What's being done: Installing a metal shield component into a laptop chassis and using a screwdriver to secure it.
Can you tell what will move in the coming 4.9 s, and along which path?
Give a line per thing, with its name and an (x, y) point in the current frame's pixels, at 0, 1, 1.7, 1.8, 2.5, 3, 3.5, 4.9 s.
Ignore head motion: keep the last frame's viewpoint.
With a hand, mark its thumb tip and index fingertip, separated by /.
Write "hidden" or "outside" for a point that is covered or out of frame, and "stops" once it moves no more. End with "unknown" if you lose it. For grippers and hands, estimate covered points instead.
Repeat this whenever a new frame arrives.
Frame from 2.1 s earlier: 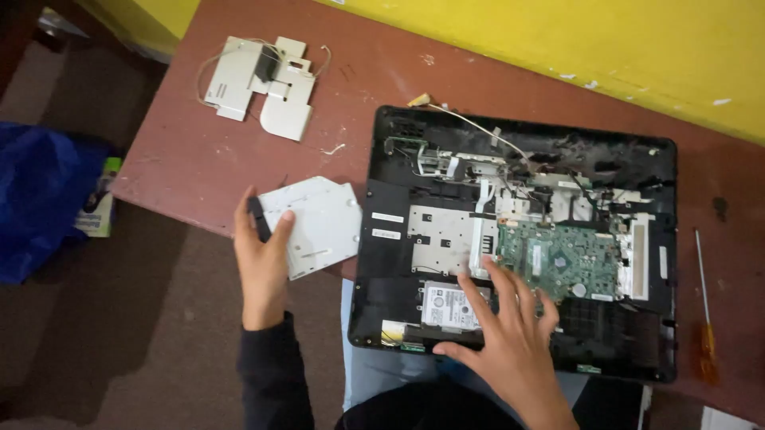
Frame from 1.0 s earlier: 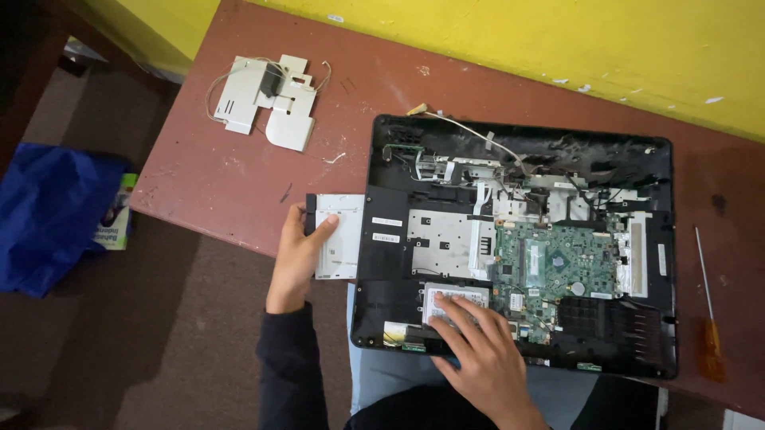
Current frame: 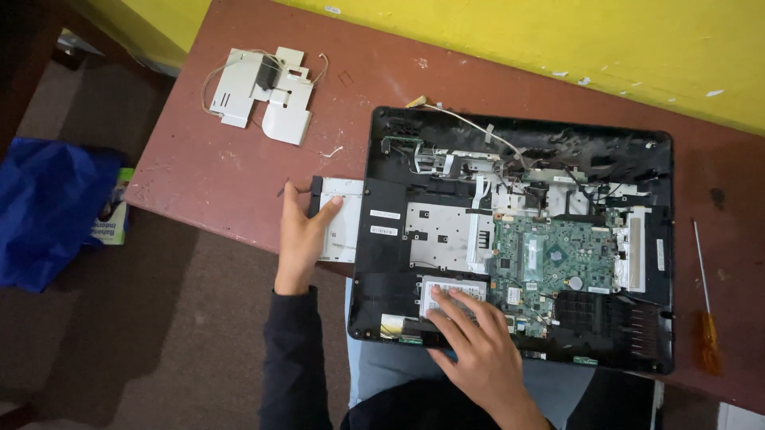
right hand: (429, 349)/(428, 312) (427, 345)/(425, 311) (422, 346)/(429, 296) (441, 313)/(456, 265) (430, 295)/(426, 281) (432, 317)/(437, 277) (472, 272)/(457, 264) (471, 295)/(470, 273)

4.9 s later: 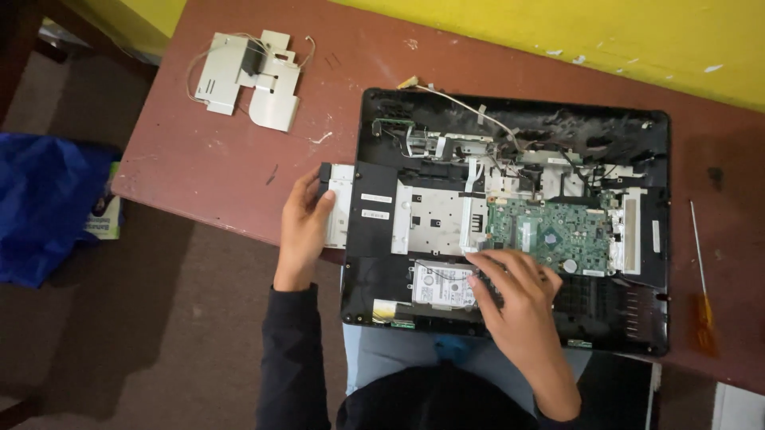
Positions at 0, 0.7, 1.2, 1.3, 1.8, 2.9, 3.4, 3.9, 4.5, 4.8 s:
silver optical drive with black bezel: (344, 208) (366, 209) (364, 210) (365, 209) (367, 209) (369, 211) (371, 211) (350, 207) (345, 205) (337, 205)
left hand: (330, 192)/(322, 169) (329, 191)/(317, 161) (332, 200)/(311, 171) (339, 204)/(314, 173) (363, 226)/(312, 171) (341, 213)/(325, 188) (337, 214)/(323, 197) (318, 206)/(310, 196) (309, 202)/(301, 191) (295, 205)/(291, 193)
right hand: (470, 281)/(469, 259) (406, 221)/(415, 195) (406, 221)/(412, 198) (406, 221)/(411, 197) (404, 220)/(416, 195) (411, 222)/(417, 197) (404, 222)/(420, 191) (396, 226)/(406, 194) (400, 224)/(402, 198) (404, 220)/(402, 198)

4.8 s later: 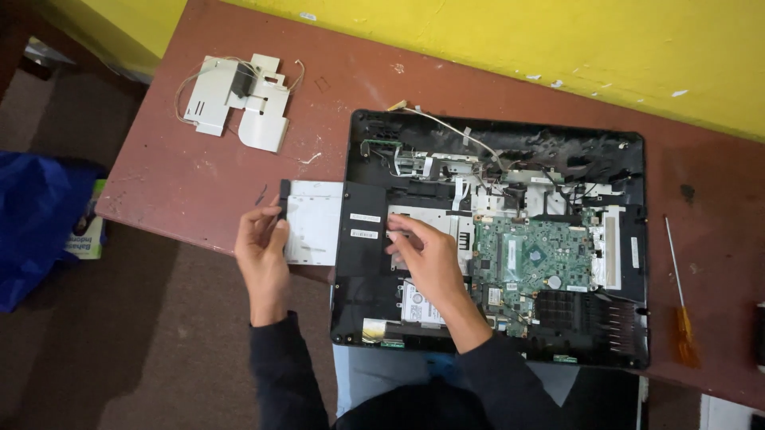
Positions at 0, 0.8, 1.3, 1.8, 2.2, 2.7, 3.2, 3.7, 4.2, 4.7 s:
silver optical drive with black bezel: (325, 223) (332, 228) (360, 229) (371, 229) (386, 233) (388, 233) (397, 235) (402, 238) (413, 241) (419, 241)
left hand: (283, 224)/(279, 212) (301, 220)/(298, 213) (326, 224)/(308, 212) (353, 240)/(318, 213) (347, 237)/(318, 215) (343, 238)/(321, 224) (345, 238)/(327, 225) (348, 241)/(331, 214) (342, 239)/(335, 211) (338, 241)/(324, 213)
right hand: (392, 238)/(390, 217) (397, 236)/(393, 219) (397, 234)/(406, 212) (405, 232)/(410, 215) (402, 236)/(408, 214) (392, 234)/(411, 211) (410, 235)/(426, 214) (457, 232)/(453, 212) (470, 226)/(452, 202) (472, 226)/(457, 203)

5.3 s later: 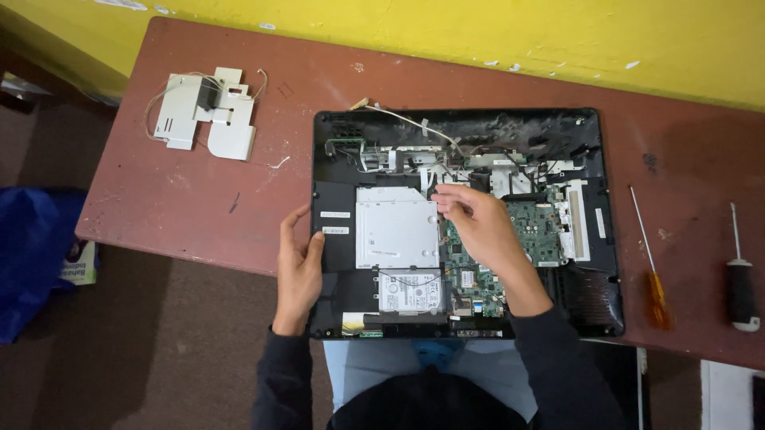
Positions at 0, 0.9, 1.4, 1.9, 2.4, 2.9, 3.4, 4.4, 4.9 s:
right hand: (451, 209)/(434, 190) (457, 212)/(441, 194) (457, 212)/(437, 198) (456, 212)/(438, 197) (457, 215)/(439, 197) (483, 243)/(478, 202) (660, 309)/(688, 290) (414, 300)/(429, 258) (413, 300)/(424, 265)

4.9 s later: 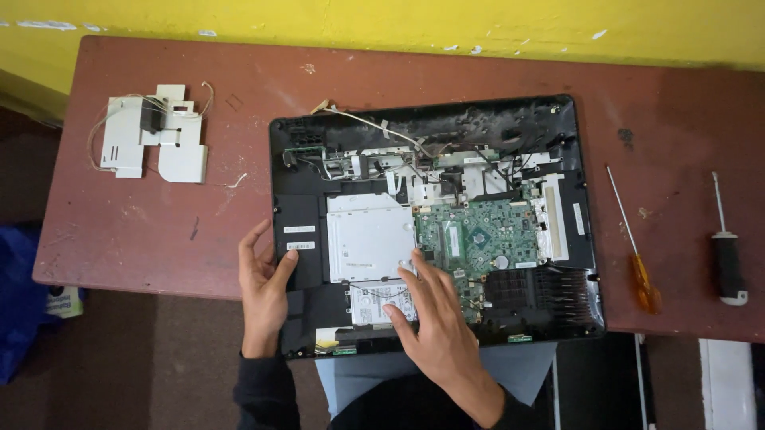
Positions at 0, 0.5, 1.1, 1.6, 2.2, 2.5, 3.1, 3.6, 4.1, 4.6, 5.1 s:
right hand: (387, 308)/(398, 269) (386, 305)/(398, 264) (387, 318)/(388, 303) (386, 309)/(395, 273) (407, 299)/(407, 277) (401, 301)/(406, 276) (413, 279)/(405, 206) (407, 279)/(403, 211) (404, 281)/(404, 217) (406, 280)/(406, 224) (410, 278)/(409, 222)

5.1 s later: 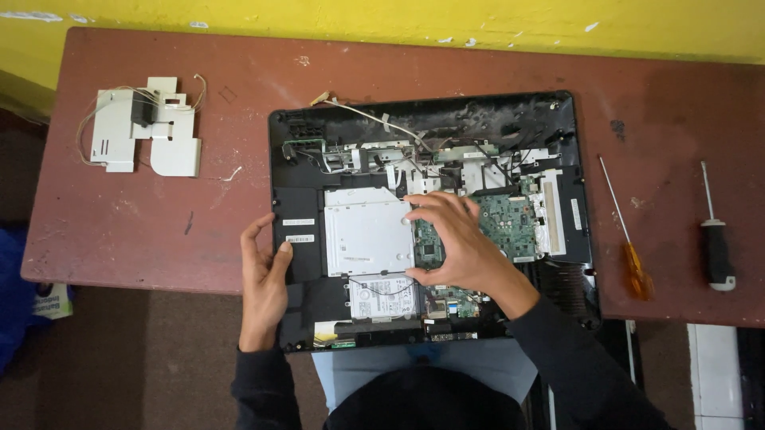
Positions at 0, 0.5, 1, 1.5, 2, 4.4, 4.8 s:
silver optical drive with black bezel: (367, 233) (366, 233) (367, 234) (367, 235) (366, 234) (354, 241) (354, 241)
orange-handled screwdriver: (626, 236) (626, 236) (626, 236) (626, 236) (626, 236) (733, 273) (732, 270)
right hand: (408, 274)/(407, 217) (408, 276)/(407, 216) (410, 278)/(409, 218) (409, 278)/(407, 215) (408, 278)/(403, 214) (756, 307)/outside (757, 306)/outside

